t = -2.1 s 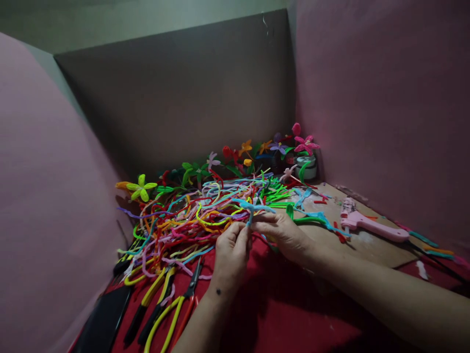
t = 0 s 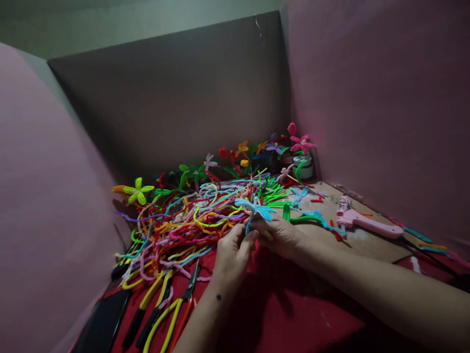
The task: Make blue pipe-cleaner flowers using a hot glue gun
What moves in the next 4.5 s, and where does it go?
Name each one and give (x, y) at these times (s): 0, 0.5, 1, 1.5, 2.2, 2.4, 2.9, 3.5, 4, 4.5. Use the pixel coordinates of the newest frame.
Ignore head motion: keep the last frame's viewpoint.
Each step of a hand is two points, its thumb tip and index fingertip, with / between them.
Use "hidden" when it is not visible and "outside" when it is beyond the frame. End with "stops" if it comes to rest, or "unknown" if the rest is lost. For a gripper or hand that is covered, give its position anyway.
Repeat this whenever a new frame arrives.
left hand: (255, 231)/(253, 242) (248, 230)/(246, 245) (247, 227)/(250, 237) (250, 230)/(253, 241) (247, 231)/(248, 245) (247, 227)/(246, 242) (246, 230)/(250, 235) (246, 233)/(250, 237) (247, 226)/(247, 238) (250, 230)/(253, 238)
right hand: (252, 227)/(254, 225) (249, 230)/(250, 230) (251, 228)/(246, 224) (253, 228)/(253, 228) (250, 228)/(249, 225) (249, 228)/(247, 231) (251, 226)/(250, 230) (250, 225)/(250, 228) (249, 226)/(245, 228) (252, 226)/(249, 229)

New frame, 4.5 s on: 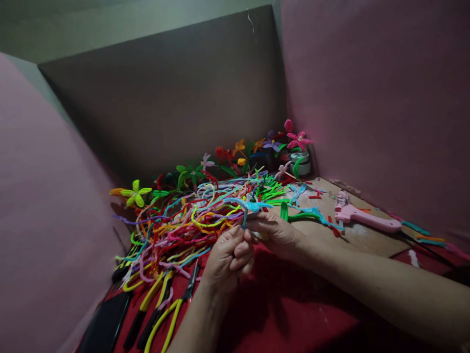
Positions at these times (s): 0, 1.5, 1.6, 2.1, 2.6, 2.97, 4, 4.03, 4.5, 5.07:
light blue pipe-cleaner flower: (249, 207) (247, 207) (248, 208) (245, 208) (241, 214) (242, 216) (244, 219) stops
left hand: (246, 229)/(249, 237) (244, 231)/(249, 241) (242, 233)/(248, 243) (245, 230)/(251, 234) (230, 225)/(228, 218) (218, 220)/(220, 222) (240, 253)/(239, 260) (240, 254)/(239, 260) (218, 225)/(222, 240) (187, 224)/(186, 222)
right hand: (248, 225)/(245, 228) (248, 228)/(240, 227) (247, 231)/(243, 233) (249, 225)/(245, 232) (246, 225)/(244, 231) (248, 227)/(246, 234) (250, 227)/(250, 239) (250, 227)/(250, 240) (251, 229)/(245, 238) (250, 228)/(242, 234)

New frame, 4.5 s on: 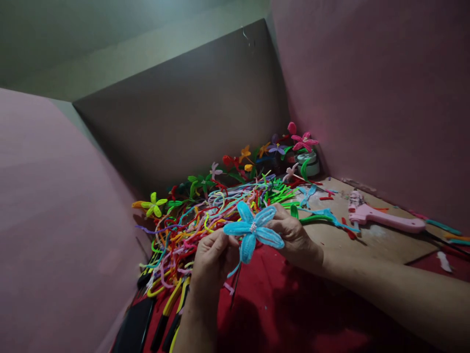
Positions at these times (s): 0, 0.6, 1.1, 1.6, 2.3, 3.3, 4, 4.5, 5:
light blue pipe-cleaner flower: (253, 228) (252, 228) (251, 228) (255, 214) (259, 211) (256, 211) (259, 213) (254, 212) (255, 213)
left hand: (228, 232)/(234, 246) (200, 233)/(200, 231) (218, 226)/(220, 232) (236, 231)/(238, 230) (261, 237)/(256, 235) (254, 233)/(255, 241) (258, 236)/(261, 243) (256, 232)/(257, 239) (255, 239)/(258, 244)
right hand: (259, 235)/(255, 244) (258, 235)/(252, 240) (258, 237)/(256, 244) (257, 227)/(255, 230) (257, 227)/(256, 226) (257, 233)/(252, 227) (258, 230)/(259, 232) (256, 232)/(251, 231) (258, 237)/(257, 238)

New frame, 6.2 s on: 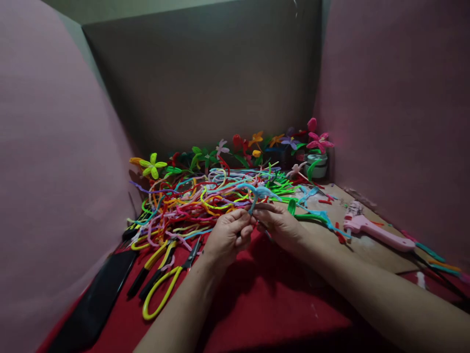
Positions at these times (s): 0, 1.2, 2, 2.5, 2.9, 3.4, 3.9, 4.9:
left hand: (252, 214)/(253, 222) (252, 212)/(252, 224) (252, 214)/(257, 227) (252, 217)/(251, 231) (251, 216)/(255, 225) (248, 211)/(246, 207) (236, 208)/(235, 206) (249, 219)/(255, 219)
right hand: (255, 214)/(251, 210) (255, 213)/(251, 218) (255, 215)/(258, 220) (254, 213)/(251, 215) (254, 214)/(249, 212) (258, 207)/(257, 205) (258, 209)/(260, 208) (255, 213)/(252, 216)

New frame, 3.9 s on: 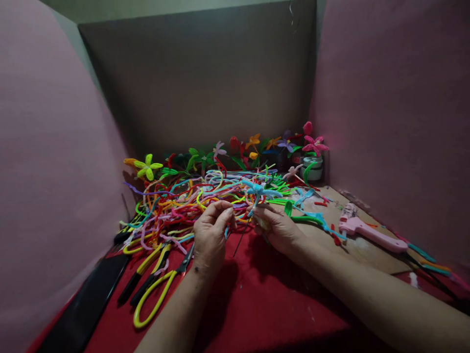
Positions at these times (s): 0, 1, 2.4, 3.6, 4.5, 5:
left hand: (233, 210)/(232, 207) (246, 221)/(252, 221) (249, 223)/(253, 222) (251, 219)/(252, 229) (250, 220)/(251, 224) (248, 222)/(254, 221)
right hand: (255, 210)/(256, 210) (252, 215)/(249, 218) stops

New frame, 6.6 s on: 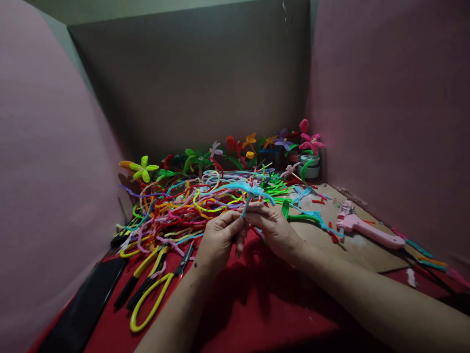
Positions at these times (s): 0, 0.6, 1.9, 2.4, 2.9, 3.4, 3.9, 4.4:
light blue pipe-cleaner flower: (250, 190) (255, 192) (259, 192) (261, 191) (261, 190) (260, 186) (257, 186) (254, 187)
right hand: (247, 216)/(244, 218) (249, 214)/(245, 212) (249, 215)/(242, 219) (248, 213)/(246, 223) (249, 210)/(240, 209) (250, 215)/(248, 215) (250, 211)/(250, 214) (248, 214)/(245, 212)

